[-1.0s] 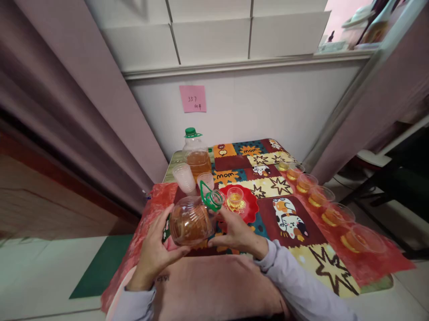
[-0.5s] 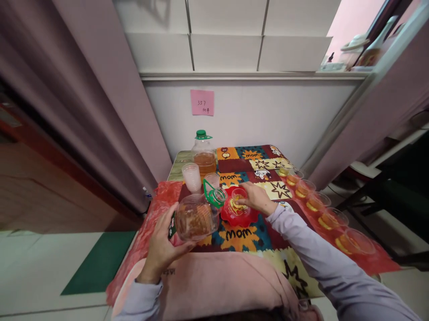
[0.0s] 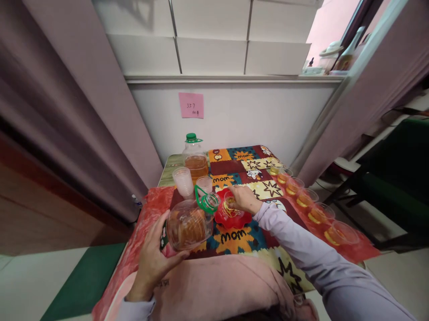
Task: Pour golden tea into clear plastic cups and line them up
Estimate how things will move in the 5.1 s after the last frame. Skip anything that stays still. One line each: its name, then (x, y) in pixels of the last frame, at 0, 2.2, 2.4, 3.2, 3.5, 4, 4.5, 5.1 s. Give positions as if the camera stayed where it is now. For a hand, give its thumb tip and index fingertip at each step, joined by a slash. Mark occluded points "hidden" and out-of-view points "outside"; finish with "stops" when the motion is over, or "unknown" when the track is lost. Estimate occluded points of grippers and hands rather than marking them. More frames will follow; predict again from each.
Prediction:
open tea bottle with green handle and pink label: (190, 224) (177, 232) (177, 232) (177, 232) (177, 232) (181, 229) (180, 227) (181, 225)
small clear plastic cup: (231, 202) (268, 165) (268, 166) (263, 167) (263, 168) (267, 170) stops
small clear plastic cup: hidden hidden hidden hidden hidden (204, 186) (206, 185) (230, 202)
left hand: (187, 247)/(168, 214) (178, 248)/(156, 221) unknown
right hand: (230, 206)/(229, 193) (270, 169)/(271, 161) (272, 168)/(273, 160) (262, 171)/(261, 163) (263, 170)/(262, 162) (214, 188)/(211, 186) (207, 190)/(208, 190) (231, 199)/(231, 201)

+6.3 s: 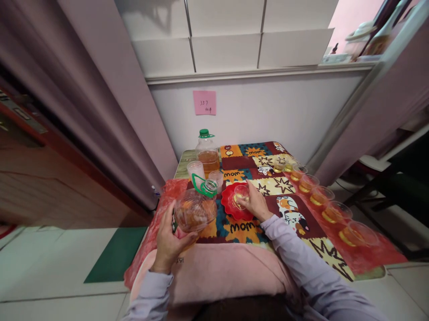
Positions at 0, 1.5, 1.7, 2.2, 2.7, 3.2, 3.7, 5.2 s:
left hand: (196, 229)/(174, 201) (169, 223)/(172, 218) unknown
right hand: (239, 198)/(246, 179) (219, 219)/(220, 187) (218, 221)/(220, 188) (216, 219)/(221, 189) (218, 218)/(221, 187) (217, 221)/(220, 188) (218, 214)/(219, 190) (220, 207)/(221, 192)

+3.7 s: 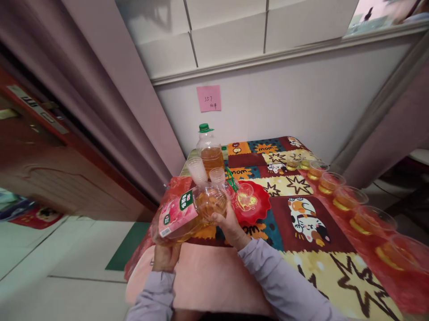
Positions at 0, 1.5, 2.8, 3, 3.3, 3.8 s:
right hand: (211, 214)/(218, 188) (215, 207)/(221, 190) (218, 204)/(220, 192) stops

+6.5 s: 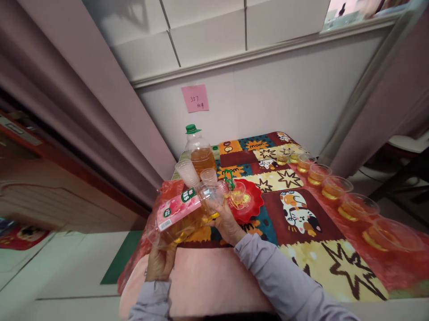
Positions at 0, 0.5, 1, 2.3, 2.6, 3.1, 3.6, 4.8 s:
right hand: (211, 203)/(212, 191) (211, 203)/(212, 191) (212, 203)/(212, 190) (211, 203)/(211, 190) (211, 203)/(212, 191) (212, 203)/(212, 190) (212, 203)/(212, 191) (198, 224)/(212, 193)

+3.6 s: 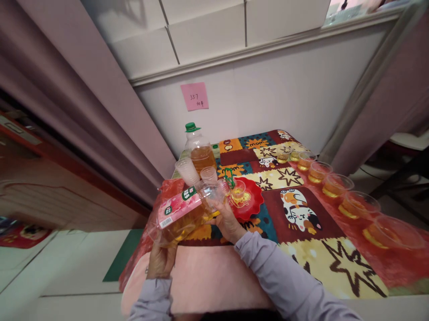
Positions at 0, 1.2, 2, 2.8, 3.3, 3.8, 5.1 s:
open tea bottle with green handle and pink label: (186, 211) (189, 215) (174, 216) (169, 217) (166, 217) (171, 216) (172, 216)
small clear plastic cup: (239, 192) (239, 192) (239, 192) (236, 192) (265, 164) (286, 161) hidden
left hand: (162, 226)/(165, 216) (152, 229)/(165, 217) (172, 237)/(154, 204) unknown
right hand: (212, 201)/(212, 189) (198, 223)/(212, 192) (207, 214)/(208, 188) (233, 192)/(235, 178) (261, 168)/(264, 152) (284, 163)/(289, 150) (270, 159)/(274, 152)

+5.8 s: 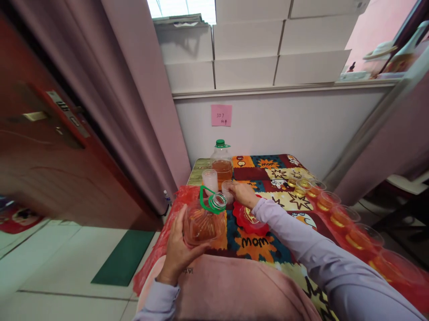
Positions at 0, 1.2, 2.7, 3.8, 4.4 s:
open tea bottle with green handle and pink label: (202, 222) (204, 220) (208, 218) (222, 217) (211, 220)
small clear plastic cup: (228, 189) (254, 209) (258, 208) stops
left hand: (208, 240)/(185, 206) (211, 238)/(187, 204) (212, 236)/(191, 202) (227, 239)/(206, 199) (180, 227)/(186, 219)
right hand: (231, 190)/(227, 191) (258, 209)/(257, 214) (234, 226)/(235, 200) (224, 241)/(226, 206) (228, 231)/(234, 197)

